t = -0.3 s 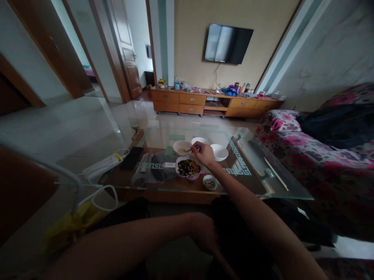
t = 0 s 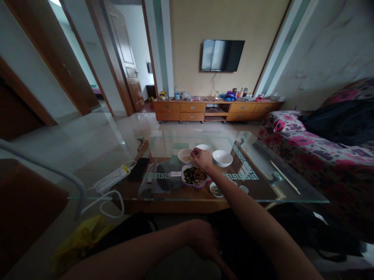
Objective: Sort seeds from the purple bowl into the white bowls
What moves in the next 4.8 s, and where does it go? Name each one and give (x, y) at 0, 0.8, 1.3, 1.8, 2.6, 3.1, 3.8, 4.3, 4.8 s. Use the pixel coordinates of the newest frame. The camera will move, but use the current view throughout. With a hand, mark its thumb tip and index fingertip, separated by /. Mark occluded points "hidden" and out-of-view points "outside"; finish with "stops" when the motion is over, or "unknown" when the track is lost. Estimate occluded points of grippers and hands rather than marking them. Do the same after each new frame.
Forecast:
small purple-handled spoon: (192, 155) (199, 164) (196, 169) (192, 170) (192, 157) (190, 157) (198, 166) (199, 169) (196, 170)
left hand: (219, 254)/(231, 276) outside (249, 268)/(256, 248) (255, 260)/(269, 244) outside (228, 277)/(254, 274) outside stops
right hand: (191, 153)/(192, 153) (197, 165)/(197, 165) (193, 171)/(192, 172) (188, 172)/(188, 174) (192, 155)/(193, 156) (190, 154)/(191, 155) (195, 167)/(195, 168) (197, 172)/(197, 174) (195, 173)/(194, 176)

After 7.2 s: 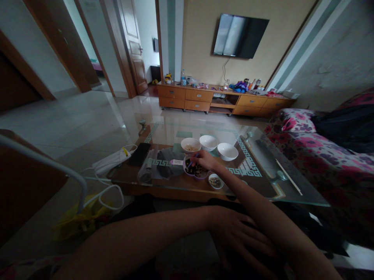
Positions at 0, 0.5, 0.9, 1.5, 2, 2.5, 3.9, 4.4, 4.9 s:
small purple-handled spoon: (195, 157) (201, 144) (202, 145) (227, 151) (224, 153) (219, 156) (207, 155) (206, 156) (204, 157)
white bowl: (228, 152) (228, 152) (228, 152) (226, 151) (224, 152) (221, 155) hidden (221, 158) (221, 158)
left hand: outside/(265, 278) (233, 274)/(263, 277) (236, 276)/(264, 275) outside outside outside outside outside outside
right hand: (191, 160)/(191, 164) (202, 141)/(201, 144) (203, 143)/(202, 145) (227, 150)/(228, 151) (224, 151)/(224, 153) (221, 153)/(220, 155) (204, 157)/(203, 158) (202, 157)/(201, 158) (200, 159)/(199, 160)

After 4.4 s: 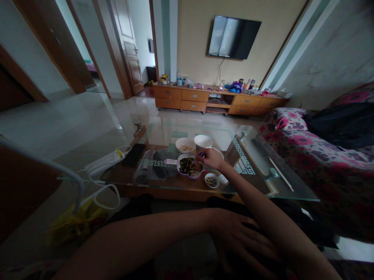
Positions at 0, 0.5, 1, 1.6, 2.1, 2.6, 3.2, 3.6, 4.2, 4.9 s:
small purple-handled spoon: (200, 156) (199, 156) (203, 152) (212, 152) (202, 154) (201, 155) (201, 155) (203, 154) (207, 153) (214, 156)
left hand: outside/(267, 279) (232, 279)/(267, 279) outside outside outside outside/(268, 279) outside outside/(269, 279) outside outside
right hand: (197, 157)/(196, 158) (195, 158)/(194, 159) (201, 152)/(199, 154) (212, 150)/(210, 153) (199, 155)/(199, 156) stops

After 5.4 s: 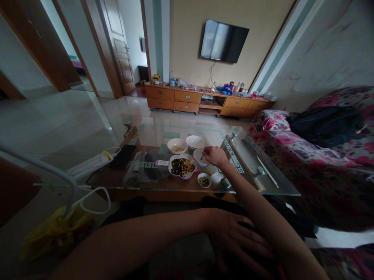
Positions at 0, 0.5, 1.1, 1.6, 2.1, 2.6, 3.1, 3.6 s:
small purple-handled spoon: (203, 156) (202, 152) (192, 153) (185, 157) (185, 158) (183, 158) stops
left hand: outside/(263, 277) outside/(262, 277) outside/(258, 274) outside/(252, 272) outside/(250, 271) stops
right hand: (203, 153)/(204, 153) (201, 151)/(202, 152) (189, 154)/(190, 155) (182, 159)/(183, 159) (180, 159)/(181, 159) stops

